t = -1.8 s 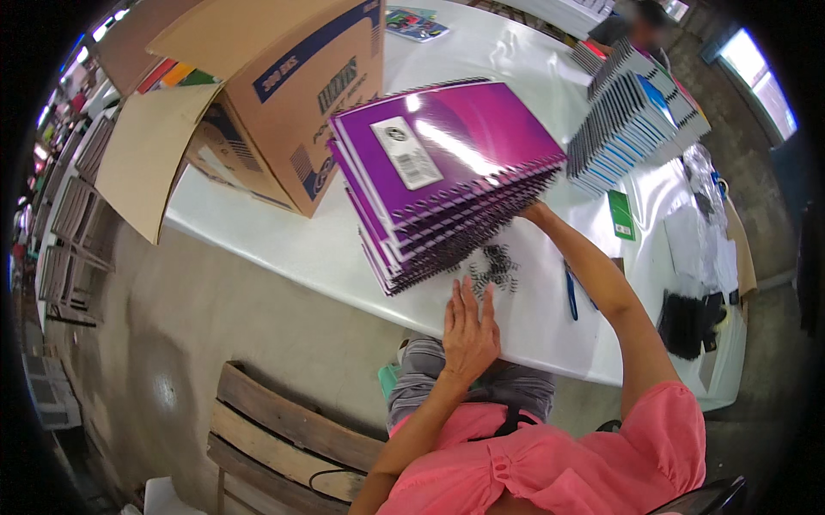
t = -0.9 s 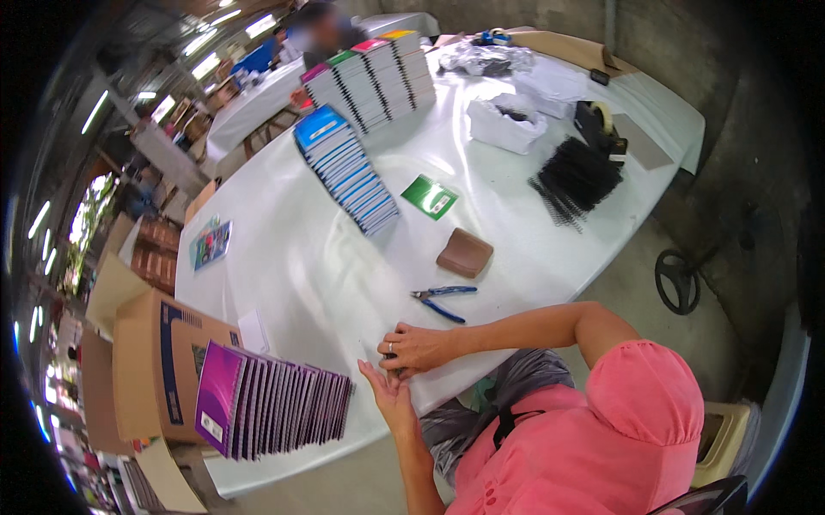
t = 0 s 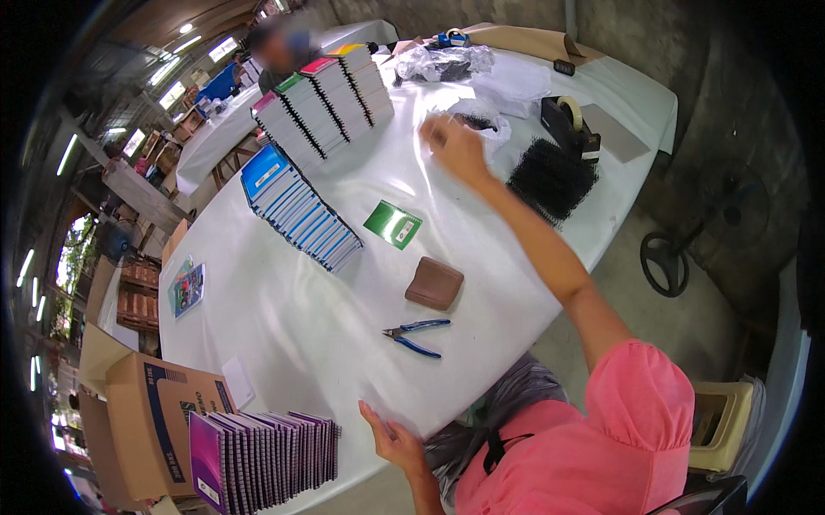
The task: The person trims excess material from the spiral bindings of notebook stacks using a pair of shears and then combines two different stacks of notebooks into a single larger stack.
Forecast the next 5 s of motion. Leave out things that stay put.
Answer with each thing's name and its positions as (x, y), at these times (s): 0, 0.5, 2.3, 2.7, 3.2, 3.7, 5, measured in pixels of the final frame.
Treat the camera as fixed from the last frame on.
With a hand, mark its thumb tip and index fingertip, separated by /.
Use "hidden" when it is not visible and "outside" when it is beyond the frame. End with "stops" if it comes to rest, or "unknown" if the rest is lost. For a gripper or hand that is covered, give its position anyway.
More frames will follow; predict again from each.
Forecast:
stack of purple spiral notebooks: (258, 460) (258, 460) (256, 433) (257, 442) (252, 448) (251, 431) (251, 434)
blue-handled cutting shears: (411, 335) (411, 335) (411, 335) (411, 335) (411, 335) (399, 367) (379, 375)
left hand: (389, 425)/(361, 403) (394, 422)/(376, 401) (339, 453)/(305, 463) (329, 459)/(313, 459) (326, 460)/(311, 461) (336, 440)/(287, 465) (336, 433)/(296, 479)
right hand: (418, 134)/(424, 130) (451, 104)/(451, 115) (348, 437)/(350, 418) (407, 300)/(406, 295) (437, 133)/(443, 113) (422, 371)/(395, 352) (278, 386)/(296, 391)

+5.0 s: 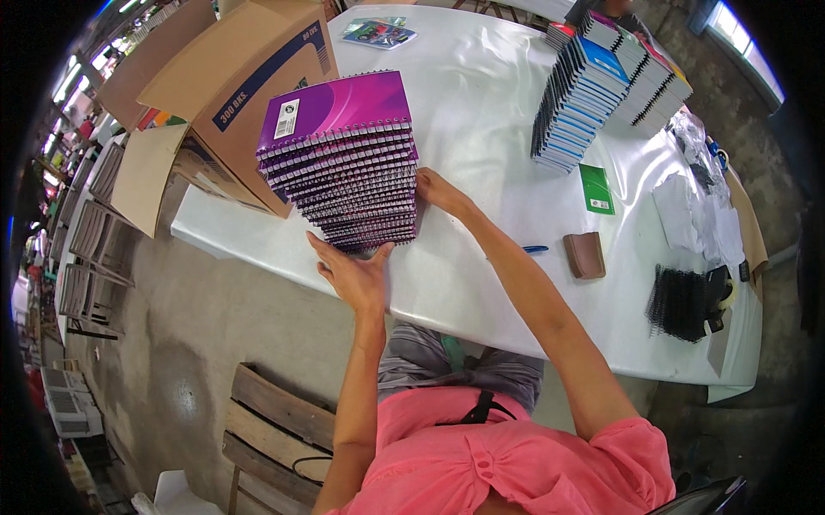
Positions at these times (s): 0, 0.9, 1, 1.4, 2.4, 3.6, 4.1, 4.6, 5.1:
stack of purple spiral notebooks: (348, 161) (358, 157) (358, 155) (366, 153) hidden (385, 145) (387, 144) (390, 142) hidden
blue-handled cutting shears: (526, 250) (526, 250) (515, 262) (472, 250) (404, 245) (415, 232) (408, 234) stops
right hand: (408, 161)/(401, 181) (520, 283)/(517, 244) (524, 289)/(523, 250) (489, 261)/(482, 231) (444, 244)/(428, 234) (465, 228)/(440, 219) (453, 232)/(433, 223) (461, 225)/(436, 216) (457, 225)/(436, 217)

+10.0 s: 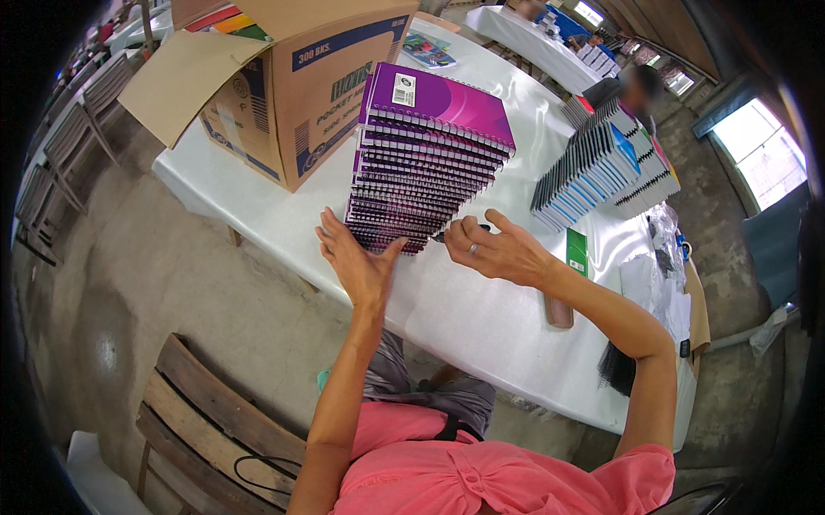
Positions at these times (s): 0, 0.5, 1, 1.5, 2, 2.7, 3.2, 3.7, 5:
blue-handled cutting shears: (451, 236) (452, 235) (444, 240) (452, 238) (443, 238) (459, 231) (457, 231) (464, 232) (464, 225)
right hand: (472, 247)/(454, 234) (472, 246)/(455, 237) (464, 260)/(462, 246) (477, 246)/(456, 234) (466, 261)/(460, 243) (485, 237)/(464, 229) (482, 239)/(462, 234) (487, 244)/(473, 223) (487, 236)/(473, 226)

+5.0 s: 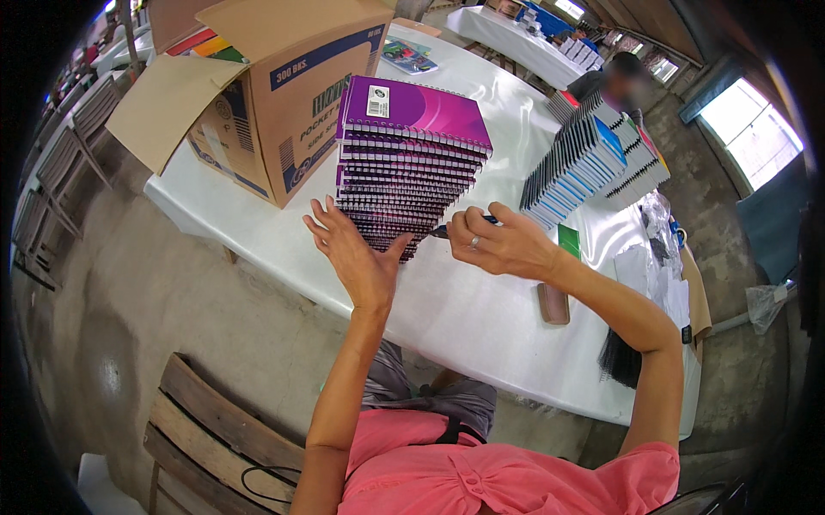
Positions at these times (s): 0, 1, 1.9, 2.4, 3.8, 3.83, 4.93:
blue-handled cutting shears: (450, 229) (451, 230) (455, 225) (460, 220) (464, 211) stops
right hand: (473, 238)/(459, 230) (476, 244)/(465, 233) (481, 241)/(473, 227) (491, 226)/(473, 215) (491, 217)/(473, 212) (490, 220)/(474, 214) (483, 230)/(484, 220)

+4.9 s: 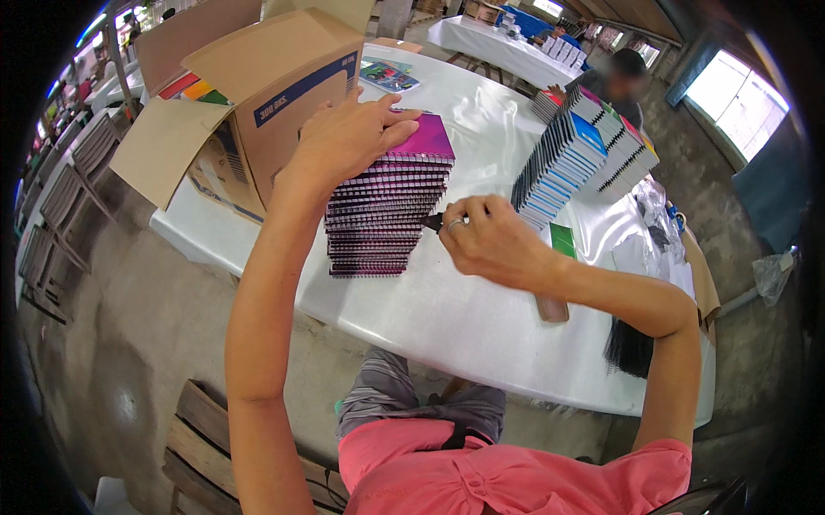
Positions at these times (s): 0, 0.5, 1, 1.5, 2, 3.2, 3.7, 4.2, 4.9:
blue-handled cutting shears: (440, 221) (446, 208) (447, 207) (442, 215) (454, 201) (448, 207) (462, 188) (445, 201) (464, 183)
right hand: (464, 237)/(464, 227) (473, 209)/(457, 207) (475, 209)/(456, 208) (476, 219)/(472, 207) (478, 202)/(463, 202) (483, 232)/(480, 214) (492, 181)/(478, 182) (482, 218)/(482, 203) (490, 177)/(463, 177)

